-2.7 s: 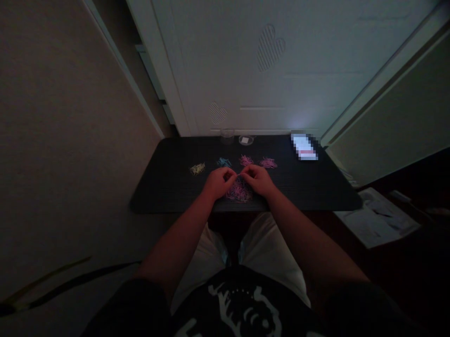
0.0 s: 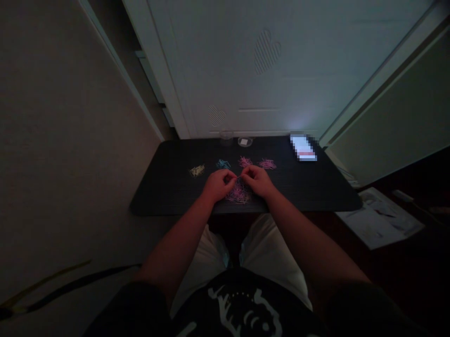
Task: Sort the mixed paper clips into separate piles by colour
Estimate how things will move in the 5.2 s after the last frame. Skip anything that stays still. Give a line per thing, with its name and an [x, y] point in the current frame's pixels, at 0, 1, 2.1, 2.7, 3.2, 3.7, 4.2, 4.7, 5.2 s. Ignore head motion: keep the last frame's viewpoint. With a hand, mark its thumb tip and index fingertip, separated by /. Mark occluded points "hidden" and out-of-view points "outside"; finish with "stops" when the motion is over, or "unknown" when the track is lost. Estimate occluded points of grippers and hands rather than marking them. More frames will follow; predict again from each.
right hand: [241, 176]/[243, 177] [239, 178]/[240, 180] [240, 178]/[241, 180] [244, 172]/[246, 175] [242, 177]/[244, 176] [248, 170]/[250, 173] stops

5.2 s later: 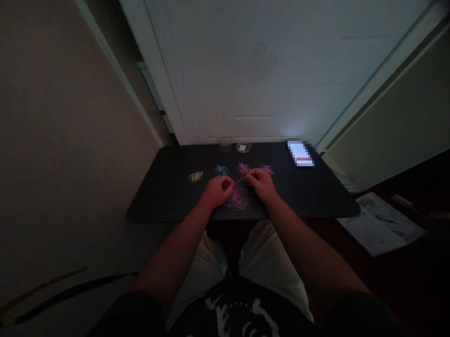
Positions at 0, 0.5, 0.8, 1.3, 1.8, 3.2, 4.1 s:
pink paper clip: [245, 177] [251, 171] [253, 169] [248, 170] hidden hidden hidden
right hand: [245, 176]/[248, 179] [251, 172]/[251, 174] [256, 170]/[253, 172] [250, 171]/[250, 172] [255, 170]/[251, 168] [245, 181]/[244, 182] [237, 182]/[237, 183]

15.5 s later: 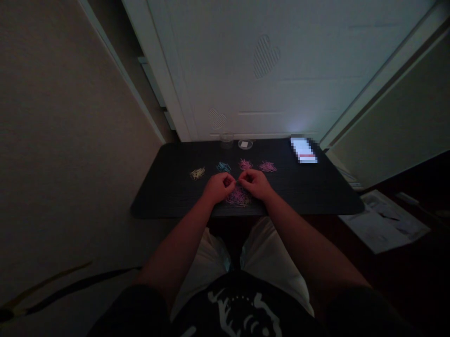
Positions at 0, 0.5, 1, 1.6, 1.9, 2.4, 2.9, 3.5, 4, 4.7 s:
linked paper clips: [237, 181] [238, 178] [237, 178] [237, 180] [236, 181] [236, 180] [237, 179] [237, 180] [227, 175] [225, 175]
left hand: [234, 184]/[234, 185] [233, 182]/[232, 184] [232, 182]/[232, 183] [234, 183]/[233, 185] [234, 183]/[234, 185] [234, 183]/[233, 185] [233, 182]/[233, 184] [234, 182]/[233, 183] [226, 175]/[227, 177] [223, 173]/[222, 175]
right hand: [240, 181]/[240, 182] [243, 176]/[246, 177] [249, 171]/[252, 172] [240, 178]/[242, 180] [239, 180]/[240, 182] [239, 181]/[240, 183] [240, 181]/[240, 183] [241, 178]/[241, 179] [244, 174]/[245, 177] [245, 176]/[245, 179]

